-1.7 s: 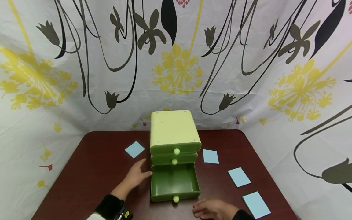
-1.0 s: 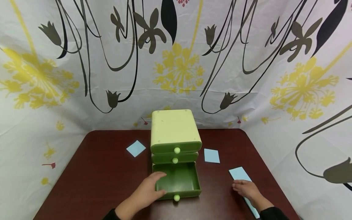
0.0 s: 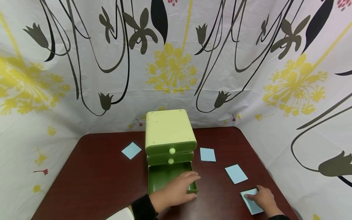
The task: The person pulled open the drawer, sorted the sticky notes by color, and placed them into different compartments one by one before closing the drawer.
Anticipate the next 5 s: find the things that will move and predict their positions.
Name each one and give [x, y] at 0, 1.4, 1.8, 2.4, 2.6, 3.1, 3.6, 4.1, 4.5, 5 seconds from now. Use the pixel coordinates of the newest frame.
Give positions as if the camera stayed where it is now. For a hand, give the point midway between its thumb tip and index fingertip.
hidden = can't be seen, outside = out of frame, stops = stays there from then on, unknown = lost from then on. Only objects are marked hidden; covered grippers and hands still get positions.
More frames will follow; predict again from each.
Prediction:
light blue sticky note pad: [252, 201] [249, 201] [237, 192] [214, 176] [203, 177] [186, 176] [174, 178] [166, 180] [163, 181] [163, 182]
left hand: [201, 187] [196, 187] [189, 185] [178, 182] [175, 182] [173, 182] [170, 181] [169, 182] [167, 182] [165, 183]
right hand: [255, 195] [258, 202] unknown

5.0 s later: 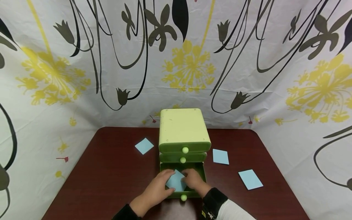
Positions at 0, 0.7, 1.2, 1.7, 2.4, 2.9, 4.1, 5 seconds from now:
light blue sticky note pad: [251, 180] [251, 180] [251, 180] [251, 180] [250, 178] [249, 178] [248, 182] [230, 175]
left hand: [177, 182] [180, 186] [191, 186] [205, 189] [216, 196] [218, 199] [213, 196] [194, 191]
right hand: [183, 178] [189, 176] [216, 170] [241, 169] [253, 174] [253, 175] [253, 180] [234, 170]

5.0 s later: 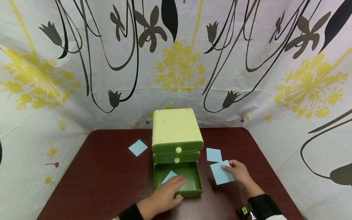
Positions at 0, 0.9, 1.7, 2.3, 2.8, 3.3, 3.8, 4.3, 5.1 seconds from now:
light blue sticky note pad: [222, 172] [194, 171] [182, 179] stops
left hand: [188, 190] [162, 193] [152, 190] [152, 190] [149, 187] [139, 173] [136, 160] [135, 151] [135, 148]
right hand: [227, 168] [200, 167] [189, 172] [189, 171] [188, 171] [185, 178] [176, 184] [170, 190] [172, 192]

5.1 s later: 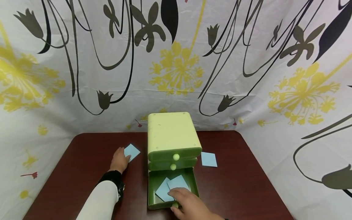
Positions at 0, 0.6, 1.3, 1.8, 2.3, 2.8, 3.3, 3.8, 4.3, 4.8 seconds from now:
light blue sticky note pad: [131, 152] [132, 152] [132, 152] [133, 153] [132, 156] [133, 160] [129, 168] [140, 185] [163, 189] [175, 192]
left hand: [127, 154] [128, 155] [129, 155] [128, 156] [129, 160] [129, 161] [125, 167] [135, 181] [157, 185] [168, 189]
right hand: [171, 202] [174, 201] [175, 201] [176, 201] [176, 203] [178, 204] [186, 200] [194, 197] [199, 195] [202, 194]

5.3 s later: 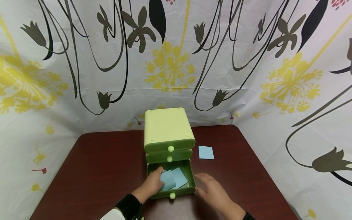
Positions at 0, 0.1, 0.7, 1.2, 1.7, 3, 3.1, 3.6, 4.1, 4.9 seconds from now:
left hand: [166, 180] [166, 180] [165, 177] [166, 177] [177, 183] [197, 200] [197, 200] [201, 203] stops
right hand: [197, 183] [197, 183] [197, 184] [199, 184] [206, 173] [208, 154] stops

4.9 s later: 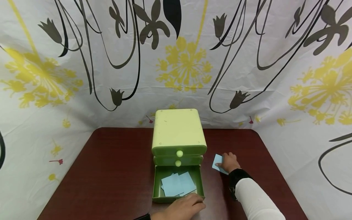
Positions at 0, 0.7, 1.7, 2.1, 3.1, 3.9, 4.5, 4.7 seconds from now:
light blue sticky note pad: [221, 164] [222, 168] [199, 180] [185, 185] [179, 188] stops
left hand: [207, 216] [201, 216] [180, 205] [176, 204] [174, 202] [174, 201] [159, 182] [148, 170]
right hand: [222, 162] [229, 165] [204, 176] [189, 180] [181, 185] [183, 183] [191, 179] [202, 176]

